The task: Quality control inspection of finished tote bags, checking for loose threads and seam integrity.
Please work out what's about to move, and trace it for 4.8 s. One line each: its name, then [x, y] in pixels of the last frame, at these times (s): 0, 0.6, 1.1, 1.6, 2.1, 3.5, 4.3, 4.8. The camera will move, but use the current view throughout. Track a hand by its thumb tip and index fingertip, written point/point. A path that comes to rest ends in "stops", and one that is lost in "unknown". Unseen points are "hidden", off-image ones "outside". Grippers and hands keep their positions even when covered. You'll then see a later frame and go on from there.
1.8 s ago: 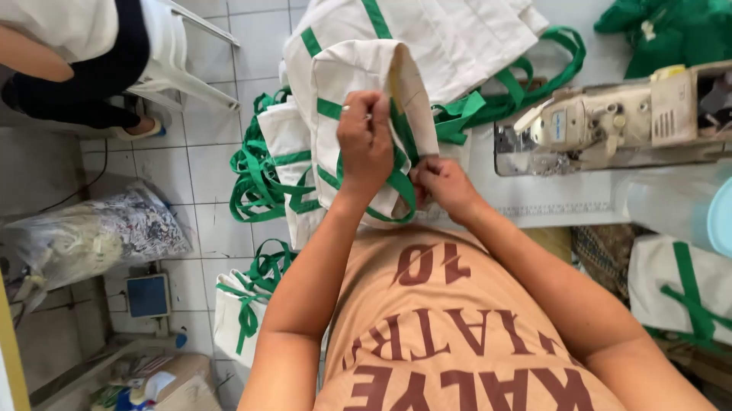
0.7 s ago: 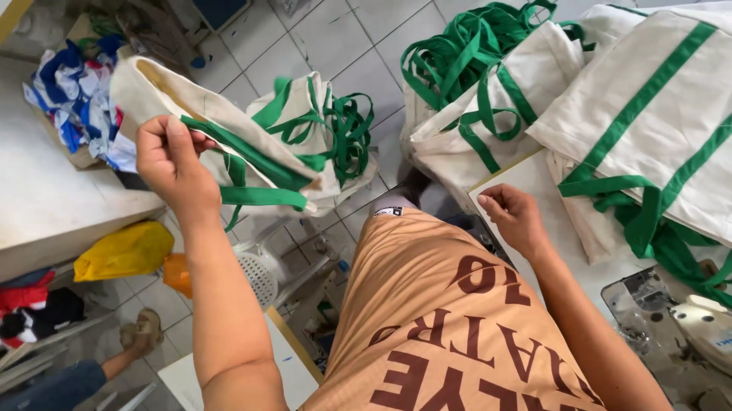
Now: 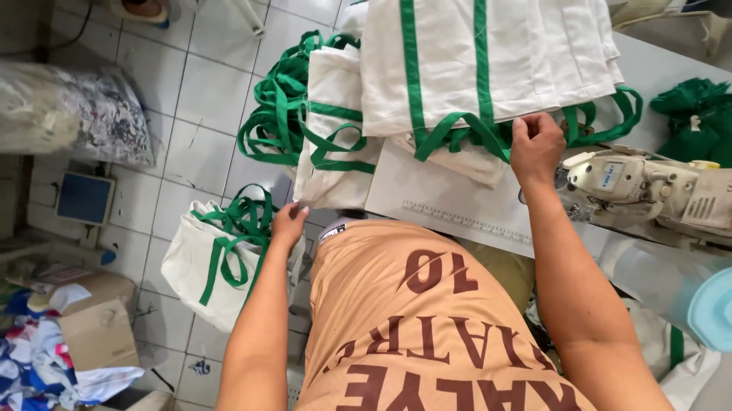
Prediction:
white tote bag with green handles: [463, 63] [448, 55] [446, 35] [445, 24] [433, 46] [424, 179] [416, 171] [440, 172]
left hand: [308, 208]/[299, 205] [450, 133]/[450, 91] [435, 73]/[434, 74] [452, 61]/[453, 59] [445, 125]/[472, 92] [521, 132]/[579, 97] [580, 152]/[609, 127] [570, 166]/[575, 165]
right hand: [518, 122]/[518, 123] [510, 114]/[519, 96] [521, 80]/[520, 73] [559, 94]/[546, 82] [516, 77]/[537, 73] [534, 166]/[529, 168] [532, 151]/[533, 152] [566, 220]/[568, 217]

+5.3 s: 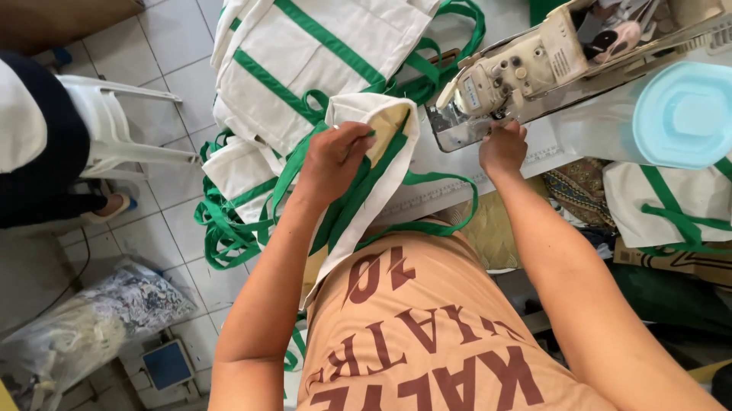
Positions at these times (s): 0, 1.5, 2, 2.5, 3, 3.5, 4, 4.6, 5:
left hand: [372, 141]/[371, 136] [385, 155]/[384, 147] [386, 155]/[380, 142] [384, 164]/[380, 143] [387, 162]/[376, 145] [391, 166]/[378, 148] [388, 164]/[374, 150] [390, 163]/[378, 148] [394, 161]/[382, 150]
right hand: [487, 135]/[492, 128] [390, 143]/[396, 135] [389, 148]/[386, 143] [391, 152]/[385, 154] [399, 154]/[397, 152] [400, 159]/[398, 156] [398, 158]/[396, 154] [398, 159]/[398, 156] [404, 157]/[403, 154]

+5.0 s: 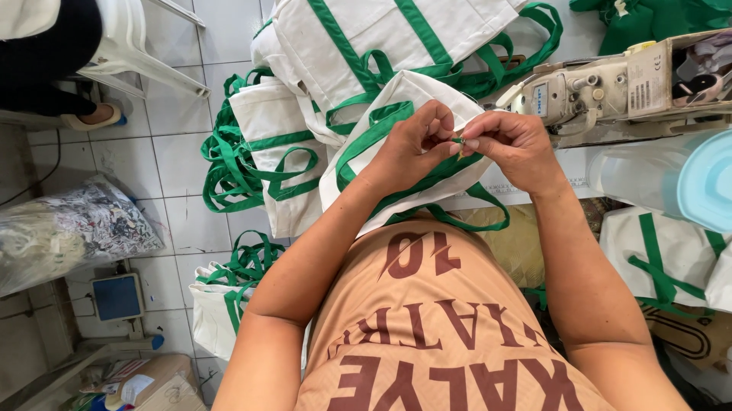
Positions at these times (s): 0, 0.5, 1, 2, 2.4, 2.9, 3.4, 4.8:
white tote bag with green handles: [403, 160] [404, 160] [406, 163] [420, 167] [397, 171] [392, 168] [395, 166] [398, 166]
small metal zipper slider: [460, 140] [461, 145] [460, 136] [458, 117] [438, 105] [427, 121] [434, 118] [439, 129]
left hand: [455, 144]/[449, 128] [458, 148]/[454, 127] [454, 143]/[464, 133] [454, 123]/[461, 107] [429, 115]/[435, 101] [418, 128]/[423, 111] [431, 124]/[436, 106] [440, 128]/[448, 113]
right hand: [465, 143]/[466, 139] [464, 148]/[465, 145] [491, 153]/[493, 147] [489, 151]/[494, 161] [449, 108]/[473, 116] [443, 113]/[461, 124] [438, 121]/[442, 112] [442, 120]/[441, 124]

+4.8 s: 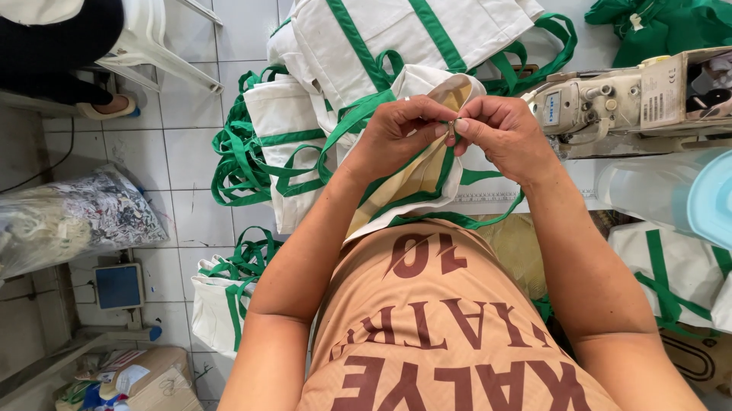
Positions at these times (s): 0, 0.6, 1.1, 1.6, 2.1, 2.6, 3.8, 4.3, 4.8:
white tote bag with green handles: [409, 166] [408, 161] [409, 149] [407, 147] [408, 147] [405, 149] [404, 161] [408, 157] [411, 160]
small metal zipper slider: [452, 131] [453, 121] [456, 127] [459, 127] [459, 126] [460, 135] [463, 125] [467, 114] [476, 114]
left hand: [454, 129]/[462, 114] [457, 124]/[463, 106] [457, 127]/[463, 111] [458, 129]/[464, 107] [456, 127]/[464, 107] [452, 131]/[457, 126] [458, 126]/[470, 105] [455, 104]/[463, 101] [470, 123]/[477, 100]
right hand: [456, 123]/[454, 126] [459, 117]/[456, 120] [460, 119]/[457, 122] [463, 123]/[459, 123] [465, 122]/[461, 122] [463, 125]/[457, 125] [473, 120]/[469, 118] [474, 113]/[475, 113] [484, 114]/[480, 117]

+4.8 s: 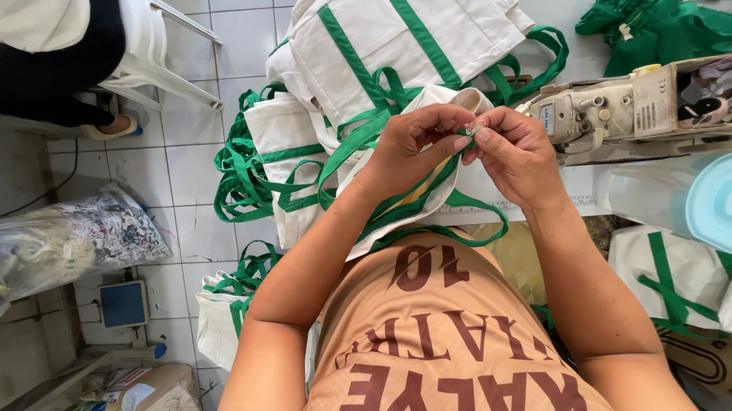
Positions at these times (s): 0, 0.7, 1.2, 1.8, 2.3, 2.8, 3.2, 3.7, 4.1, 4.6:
white tote bag with green handles: [409, 177] [409, 171] [409, 170] [408, 168] [407, 170] [408, 168] [408, 165] [410, 162] stops
small metal zipper slider: [471, 130] [474, 139] [472, 145] [470, 145] [472, 152] [473, 155] [472, 154] [472, 155] [475, 149] [483, 152]
left hand: [465, 140]/[471, 118] [467, 141]/[474, 124] [462, 146]/[471, 130] [460, 144]/[469, 129] [464, 158]/[479, 131] [472, 162]/[481, 145] [466, 155]/[472, 142] [461, 149]/[472, 150] [468, 146]/[478, 130] [468, 142]/[488, 136]
right hand: [479, 130]/[475, 133] [482, 130]/[475, 132] [481, 134]/[471, 136] [478, 137]/[470, 137] [479, 147]/[474, 149] [480, 151]/[474, 153] [479, 146]/[472, 147] [476, 140]/[471, 142] [483, 140]/[478, 141] [487, 137]/[481, 140]

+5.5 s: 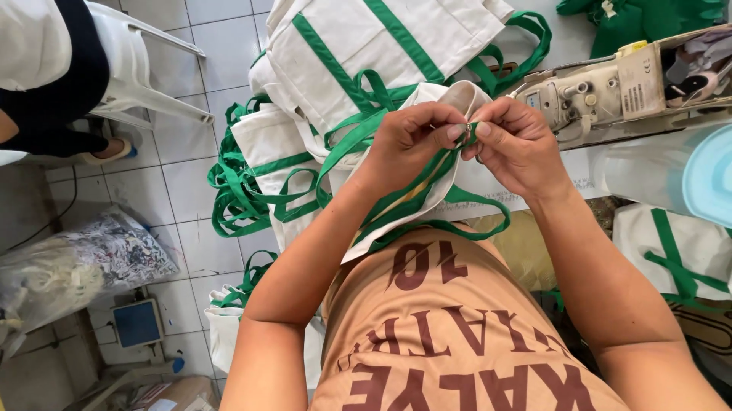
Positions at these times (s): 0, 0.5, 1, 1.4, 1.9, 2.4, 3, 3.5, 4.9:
white tote bag with green handles: [412, 177] [411, 177] [414, 178] [415, 178] [418, 174] [414, 170] [412, 179] [442, 122] [480, 72]
small metal zipper slider: [472, 129] [472, 128] [474, 129] [475, 131] [481, 137] [484, 54] [461, 117] [492, 107] [559, 96]
left hand: [463, 129]/[469, 119] [456, 122]/[469, 117] [468, 133]/[474, 123] [468, 135]/[474, 125] [480, 146]/[482, 127] [469, 86]/[471, 60] [452, 124]/[453, 103] [502, 109]/[502, 85] [560, 95]/[562, 73]
right hand: [479, 126]/[476, 125] [480, 127]/[479, 124] [480, 124]/[480, 122] [482, 127]/[483, 124] [487, 131]/[483, 136] [501, 41]/[486, 35] [469, 105]/[464, 104] [494, 93]/[488, 95] [561, 84]/[556, 90]

